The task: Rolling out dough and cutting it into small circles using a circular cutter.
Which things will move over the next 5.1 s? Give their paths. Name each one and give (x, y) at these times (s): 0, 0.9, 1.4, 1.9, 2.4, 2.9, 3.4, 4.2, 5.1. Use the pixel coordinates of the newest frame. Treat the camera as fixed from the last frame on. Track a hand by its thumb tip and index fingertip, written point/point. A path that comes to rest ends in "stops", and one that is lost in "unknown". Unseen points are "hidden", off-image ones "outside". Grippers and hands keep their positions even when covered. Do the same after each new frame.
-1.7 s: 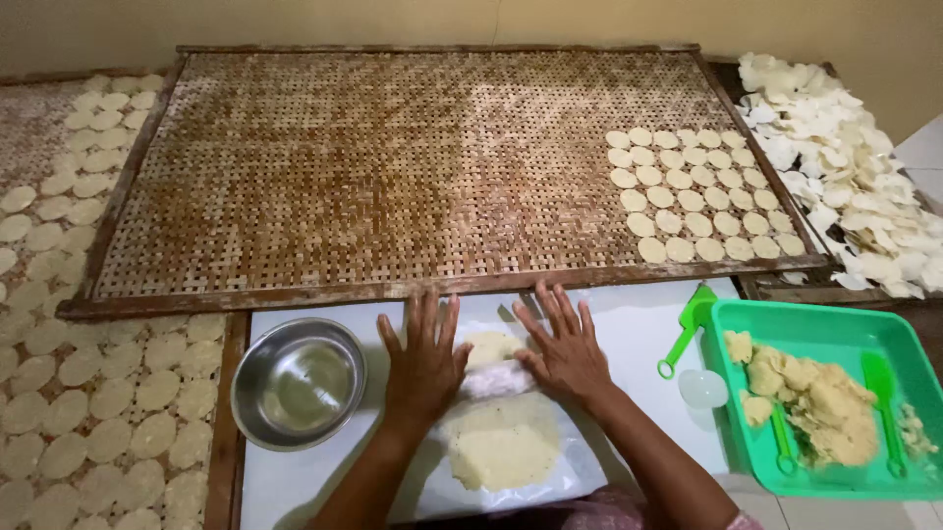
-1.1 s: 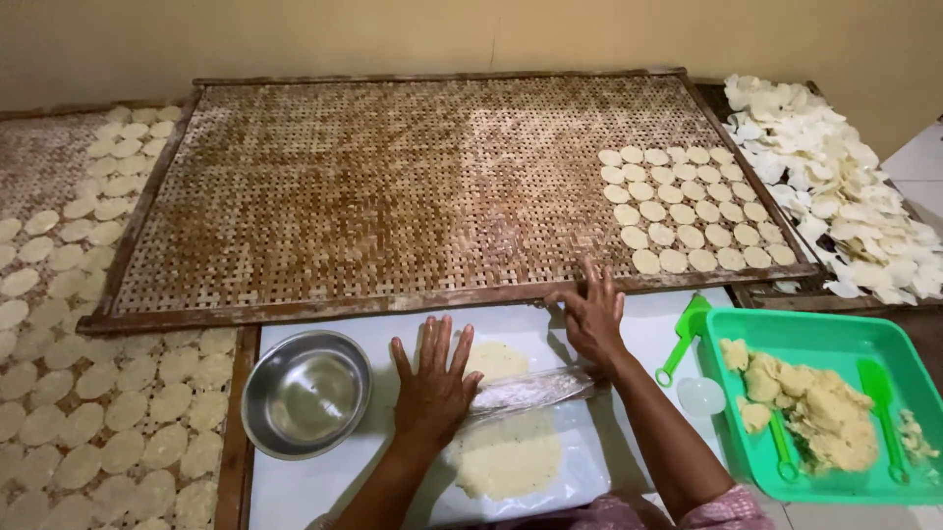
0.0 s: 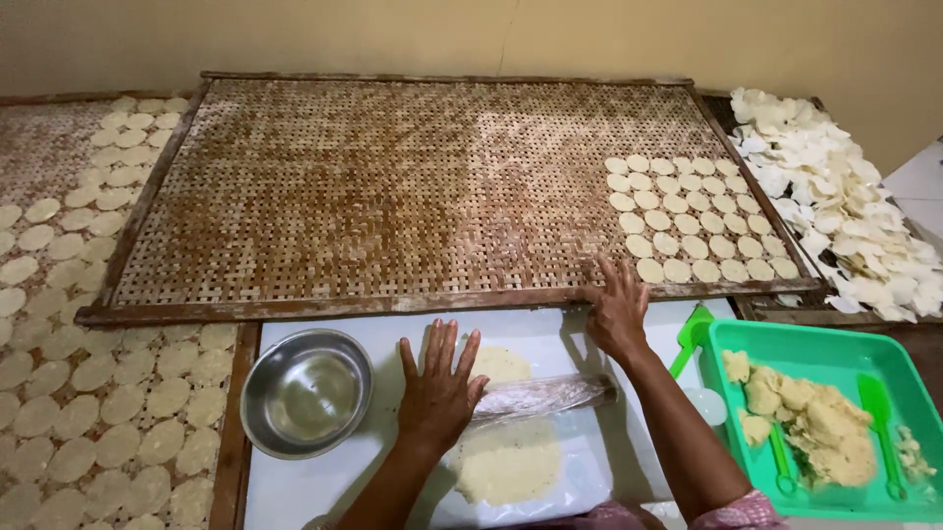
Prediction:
plastic-wrapped wooden rolling pin: (519, 399) (511, 388) (494, 359) (509, 396) (515, 490) (509, 440) (507, 428) (510, 420) (511, 371)
left hand: (486, 380)/(474, 333) (489, 409)/(469, 352) (473, 327)/(453, 286) (465, 426)/(474, 377) (474, 514)/(468, 455) (480, 410)/(460, 358) (475, 395)/(456, 353) (482, 446)/(462, 389) (490, 374)/(477, 323)
right hand: (600, 306)/(574, 297) (527, 399)/(531, 345) (514, 329)/(516, 286) (548, 422)/(531, 373) (557, 505)/(542, 453) (526, 418)/(524, 373) (521, 404)/(517, 359) (526, 436)/(524, 384) (526, 379)/(526, 329)

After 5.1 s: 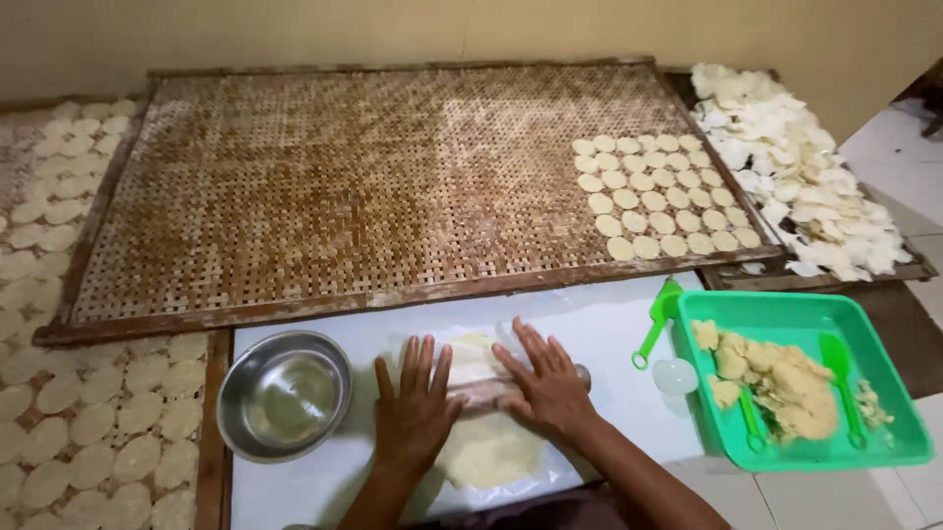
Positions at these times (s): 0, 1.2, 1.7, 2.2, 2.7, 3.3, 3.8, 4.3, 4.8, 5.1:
plastic-wrapped wooden rolling pin: (486, 392) (498, 458) (522, 444) (570, 427) (675, 412) (549, 418) stops
small translucent round cutter: (675, 375) (675, 375) (675, 375) (675, 375) (675, 375) (675, 375) (644, 416) (442, 386) stops
left hand: (463, 399)/(444, 348) (475, 431)/(473, 406) (489, 399)/(480, 382) (523, 376)/(513, 357) (441, 394)/(393, 341) (311, 422)/(299, 364) (325, 405)/(324, 365) (336, 411)/(333, 369) (332, 409)/(333, 367) (328, 411)/(331, 367)
right hand: (500, 401)/(497, 348) (539, 524)/(550, 427) (551, 522)/(560, 430) (582, 503)/(584, 411) (656, 467)/(674, 404) (685, 422)/(659, 383) (675, 436)/(652, 396) (481, 402)/(454, 370) (467, 398)/(442, 371) (484, 396)/(461, 394)

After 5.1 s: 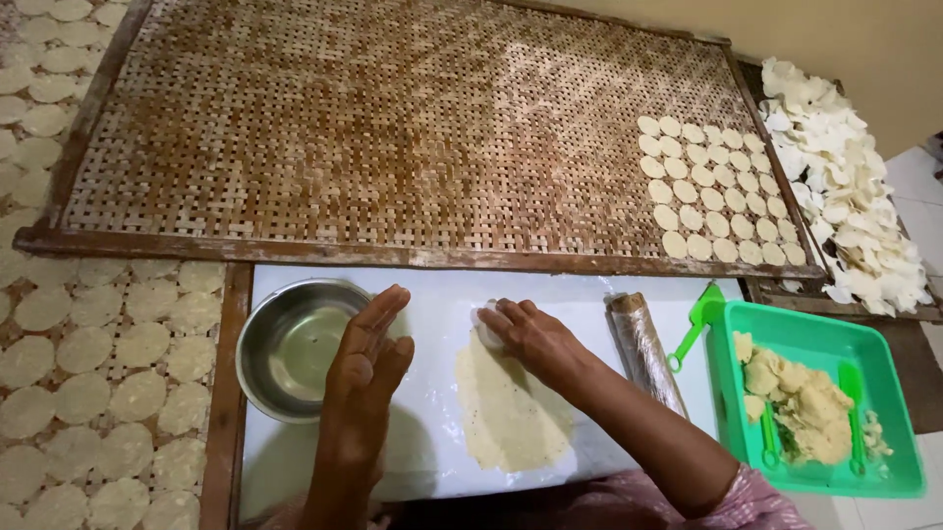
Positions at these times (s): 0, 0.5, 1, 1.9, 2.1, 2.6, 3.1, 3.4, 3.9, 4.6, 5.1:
small translucent round cutter: (492, 328) (491, 329) (490, 329) (496, 329) (494, 329) (496, 330) (561, 326) (533, 338) (499, 332) stops
left hand: (409, 346)/(401, 296) (413, 347)/(402, 297) (412, 347)/(401, 300) (408, 350)/(397, 296) (409, 350)/(397, 297) (423, 348)/(407, 298) (418, 351)/(403, 298) (419, 352)/(405, 300) (423, 355)/(409, 301) stops
right hand: (514, 350)/(489, 343) (524, 338)/(482, 329) (513, 347)/(480, 334) (517, 344)/(473, 337) (520, 351)/(472, 330) (479, 352)/(484, 313) (561, 345)/(543, 302) (541, 362)/(518, 320) (517, 351)/(481, 320) (509, 352)/(482, 317) (503, 353)/(482, 318)

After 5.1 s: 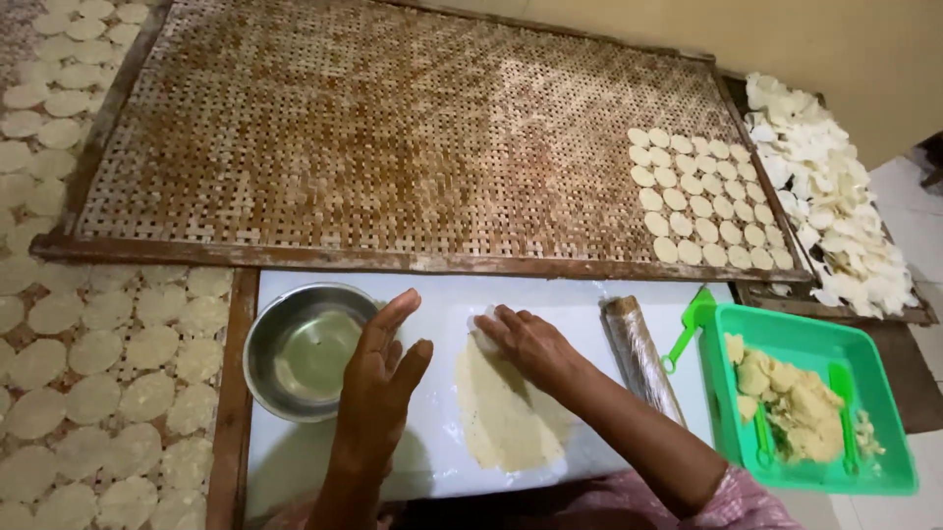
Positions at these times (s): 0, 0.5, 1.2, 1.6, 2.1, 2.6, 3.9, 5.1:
small translucent round cutter: (488, 333) (542, 313) (525, 337) (524, 337) (524, 338) (525, 338) (479, 365) (474, 367)
right hand: (497, 352)/(477, 318) (561, 334)/(544, 292) (534, 354)/(511, 318) (537, 356)/(511, 323) (532, 356)/(512, 319) (535, 357)/(515, 321) (492, 385)/(467, 346) (486, 385)/(466, 346)

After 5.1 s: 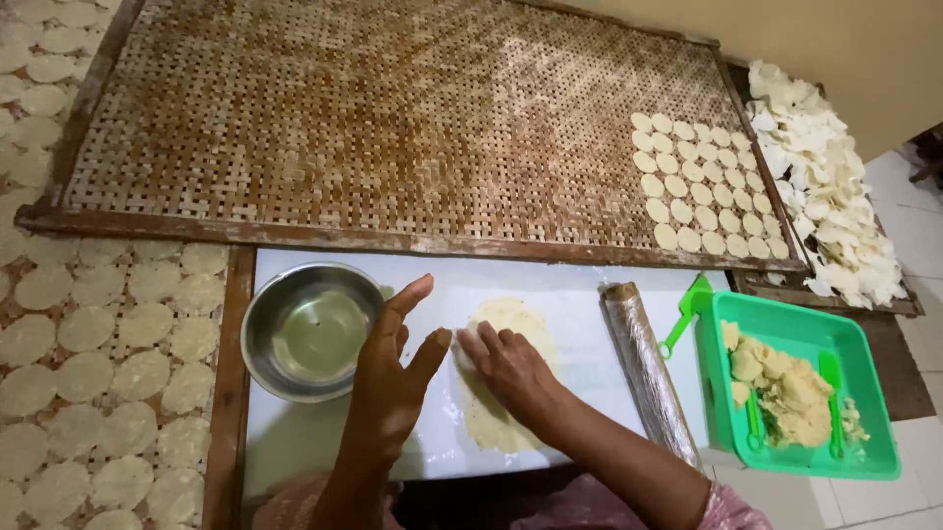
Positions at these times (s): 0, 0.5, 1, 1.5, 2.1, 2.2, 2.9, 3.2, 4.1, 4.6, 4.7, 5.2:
small translucent round cutter: (471, 350) (470, 348) (504, 329) (516, 355) (506, 353) (506, 353) (508, 355) (509, 359) (564, 332) (553, 355) (547, 358) (542, 356)
right hand: (482, 368)/(464, 329) (498, 360)/(456, 347) (507, 348)/(497, 308) (522, 374)/(505, 338) (511, 374)/(499, 336) (513, 373)/(498, 336) (501, 375)/(502, 331) (505, 400)/(498, 326) (576, 346)/(573, 308) (561, 376)/(546, 337) (554, 380)/(535, 340) (559, 379)/(530, 341)

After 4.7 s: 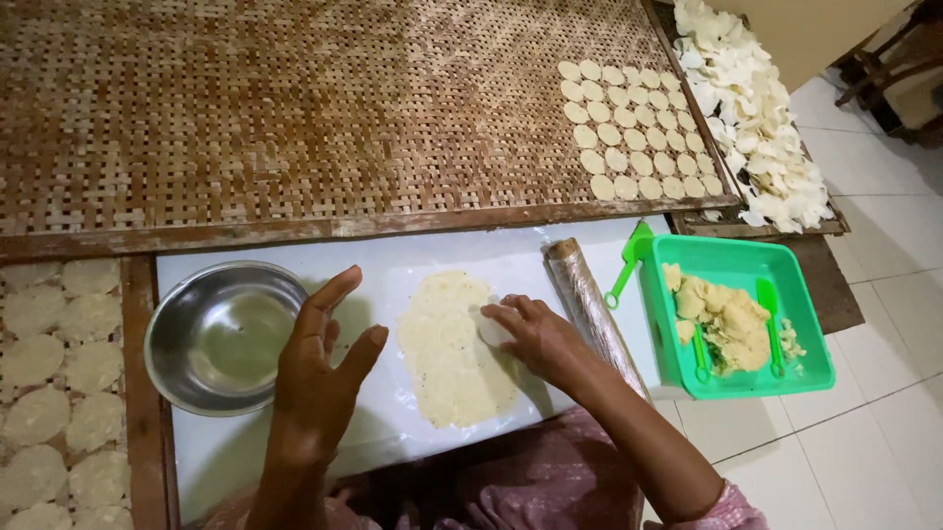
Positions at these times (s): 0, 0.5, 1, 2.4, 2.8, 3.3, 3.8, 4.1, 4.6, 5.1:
small translucent round cutter: (498, 327) (493, 326) (496, 330) (437, 366) (435, 365) (434, 363) (434, 366) stops
right hand: (507, 347)/(484, 311) (513, 346)/(479, 312) (502, 349)/(486, 313) (453, 392)/(429, 349) (439, 394)/(424, 345) (455, 382)/(429, 362) (434, 399)/(426, 341) (428, 414)/(421, 341) (434, 385)/(409, 355) (423, 404)/(441, 352)

